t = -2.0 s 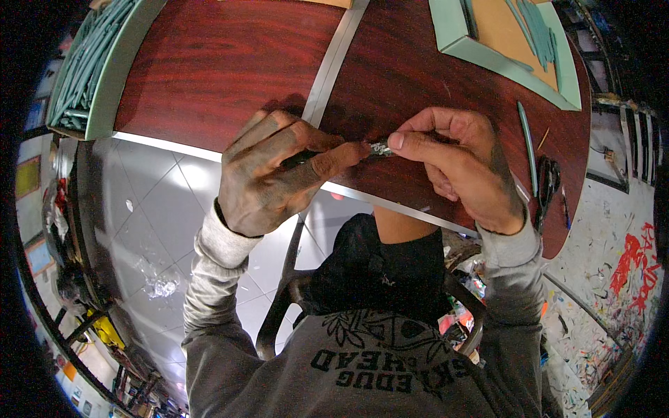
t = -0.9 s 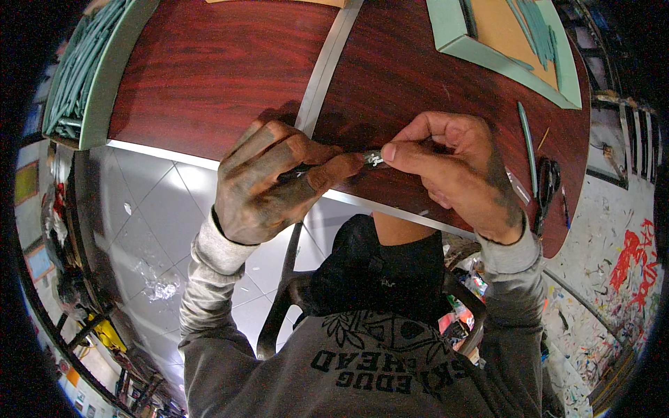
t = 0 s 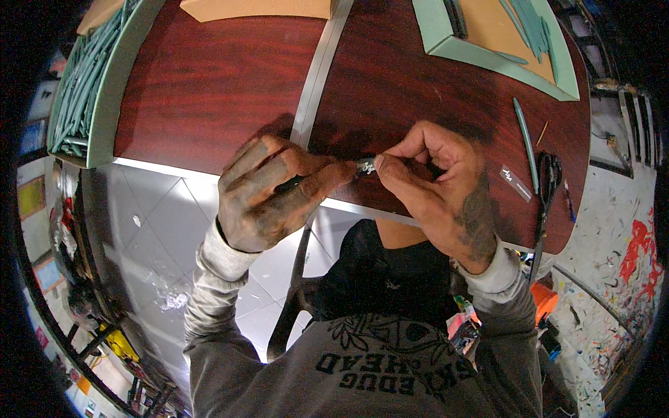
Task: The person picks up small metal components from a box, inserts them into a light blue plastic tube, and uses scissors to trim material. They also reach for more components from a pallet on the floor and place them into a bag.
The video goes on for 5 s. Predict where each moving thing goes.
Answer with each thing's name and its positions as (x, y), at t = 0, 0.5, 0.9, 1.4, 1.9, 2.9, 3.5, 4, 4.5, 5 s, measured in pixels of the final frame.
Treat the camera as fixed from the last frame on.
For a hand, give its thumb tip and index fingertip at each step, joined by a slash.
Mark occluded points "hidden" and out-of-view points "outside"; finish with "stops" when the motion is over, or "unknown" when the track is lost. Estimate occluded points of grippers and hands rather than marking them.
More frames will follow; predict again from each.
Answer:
teal pen: (334, 171) (334, 173) (338, 166) (331, 165) (326, 171) (307, 157) (315, 167) (498, 327) (494, 319) (451, 310)
small blue-handled screwdriver: (570, 200) (570, 200) (570, 200) (570, 200) (570, 200) (570, 200) (570, 200) (570, 200) (570, 200) (575, 220)
left hand: (328, 185)/(348, 169) (327, 187)/(343, 173) (325, 182)/(336, 173) (330, 180)/(345, 161) (327, 180)/(340, 163) (307, 161)/(311, 144) (317, 161)/(316, 139) (499, 335)/(491, 316) (491, 335)/(488, 300) (456, 311)/(458, 288)
right hand: (382, 163)/(398, 170) (380, 169)/(396, 173) (400, 166)/(413, 148) (366, 170)/(366, 156) (383, 159)/(383, 142) (342, 126)/(363, 121) (504, 160)/(517, 162) (506, 331)/(505, 314) (503, 320)/(504, 307) (573, 195)/(580, 186)

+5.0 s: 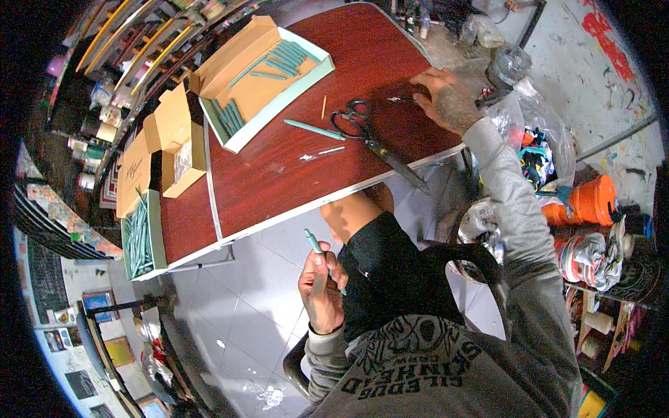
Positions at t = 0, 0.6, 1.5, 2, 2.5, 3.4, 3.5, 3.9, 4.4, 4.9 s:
teal pen: (325, 261) (311, 254) (308, 268) (313, 267) (318, 263) (324, 264) stops
small blue-handled screwdriver: (412, 110) (391, 127) (334, 240) (337, 246) (348, 245) (349, 263) stops
left hand: (315, 257)/(327, 245) (292, 252)/(316, 233) (294, 276)/(305, 242) (303, 275)/(305, 242) (312, 271)/(306, 242) (322, 275)/(312, 247) (324, 273)/(313, 247) (320, 275)/(315, 246) (299, 287)/(313, 240) (295, 285)/(313, 241)
right hand: (417, 95)/(415, 81) (390, 113)/(391, 105) (321, 251)/(319, 244) (327, 257)/(320, 247) (324, 258)/(327, 244) (318, 264)/(324, 250) (317, 260)/(323, 250) (318, 266)/(324, 254) (321, 264)/(324, 253) (323, 283)/(326, 261)

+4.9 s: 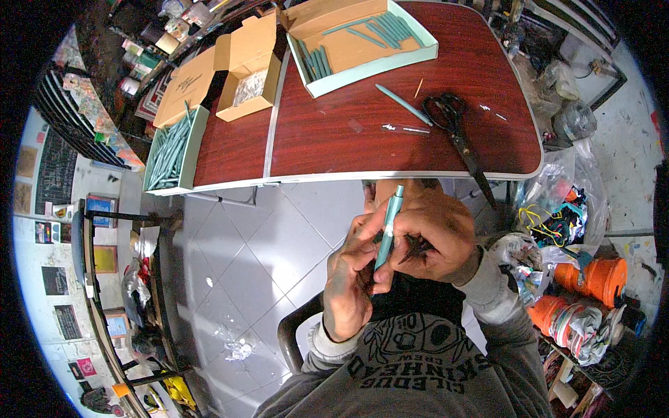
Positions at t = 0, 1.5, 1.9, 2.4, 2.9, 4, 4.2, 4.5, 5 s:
teal pen: (388, 232) (314, 136) stops
teal pen: hidden hidden hidden hidden (205, 138) (354, 184) (357, 184) (360, 186) (367, 188)
left hand: (362, 245)/(381, 208) (267, 128)/(262, 116) (172, 149)/(171, 142) (164, 156)/(164, 152) (219, 176)/(221, 157) (341, 268)/(336, 229) (344, 270)/(338, 231) (347, 266)/(341, 232) (349, 267)/(344, 235)
right hand: (385, 253)/(398, 232) (477, 127)/(481, 118) (490, 127)/(495, 121) (573, 210)/(571, 205) (572, 217)/(572, 205) (380, 265)/(369, 250) (383, 264)/(370, 250) (383, 269)/(373, 255) (380, 273)/(368, 260)

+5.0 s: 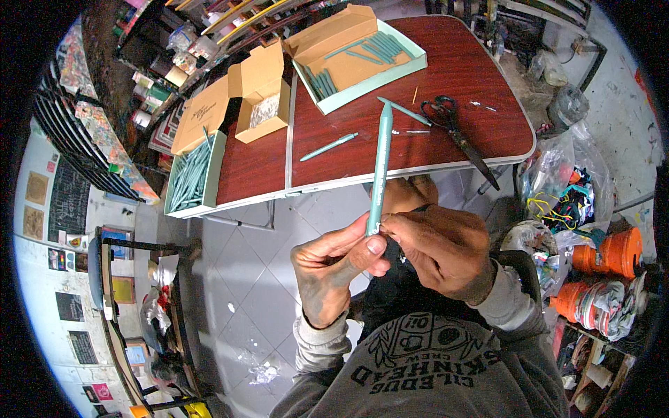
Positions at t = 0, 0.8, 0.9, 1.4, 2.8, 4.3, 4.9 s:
teal pen: (380, 172) (403, 177) (398, 172) (404, 169) (359, 155) (298, 144) (297, 148)
small blue-handled screwdriver: hidden (449, 235) (449, 231) (446, 231) (486, 217) (453, 190) (467, 158)
left hand: (372, 242)/(366, 216) (387, 241)/(381, 214) (383, 238)/(381, 212) (395, 235)/(387, 207) (357, 213)/(360, 183) (313, 179)/(312, 174) (291, 166)/(282, 157)
right hand: (401, 243)/(388, 226) (419, 219)/(416, 201) (422, 222)/(427, 200) (406, 220)/(412, 208) (467, 220)/(471, 205) (442, 184)/(444, 176) (492, 156)/(483, 134)

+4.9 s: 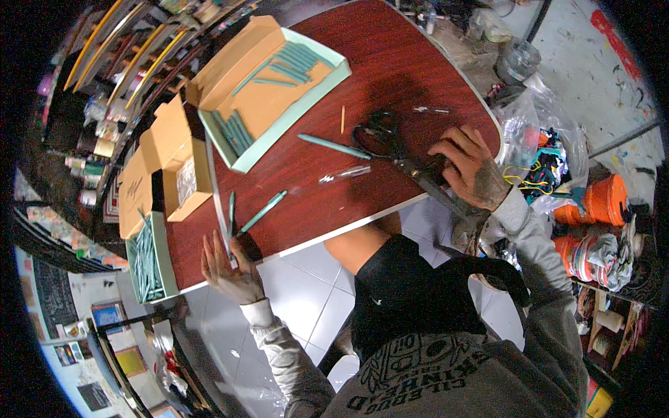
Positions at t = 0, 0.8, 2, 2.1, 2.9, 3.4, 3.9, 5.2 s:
small blue-handled screwdriver: (424, 197) (432, 142) (432, 142) (432, 142) hidden hidden hidden hidden
left hand: (231, 241)/(218, 233) (293, 226)/(285, 220) (336, 377)/(324, 365) (338, 378)/(326, 365) (363, 401)/(336, 395) (301, 394)/(309, 390) (199, 394)/(204, 391) (190, 376)/(191, 378)
right hand: (454, 168)/(438, 146) (419, 108)/(423, 106) (369, 225)/(367, 211) (312, 209)/(306, 195) (335, 194)/(327, 173) (190, 316)/(192, 310) (200, 341)/(203, 339) (229, 345)/(221, 343)

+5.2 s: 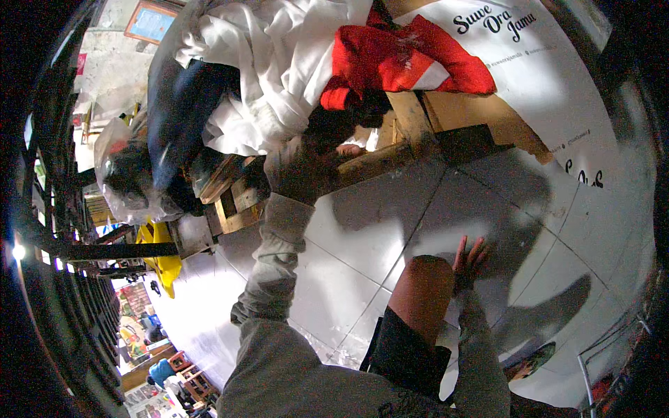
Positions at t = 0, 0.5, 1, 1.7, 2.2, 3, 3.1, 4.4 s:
small clear sticker with white print: hidden (362, 139) (362, 139) (362, 139) (362, 139) hidden hidden (377, 130)
left hand: (318, 151)/(306, 144) (324, 138)/(320, 136) (308, 275)/(316, 292) (295, 187)/(319, 210) (362, 134)/(350, 132) (374, 128)/(362, 119) (363, 131)/(351, 120) (337, 217)/(371, 249)
right hand: (455, 251)/(464, 236) (458, 258)/(466, 244) (383, 183)/(378, 167) (353, 144)/(350, 134) (351, 96)/(360, 101) (386, 135)/(386, 114) (388, 131)/(389, 113) (389, 124)/(394, 107)

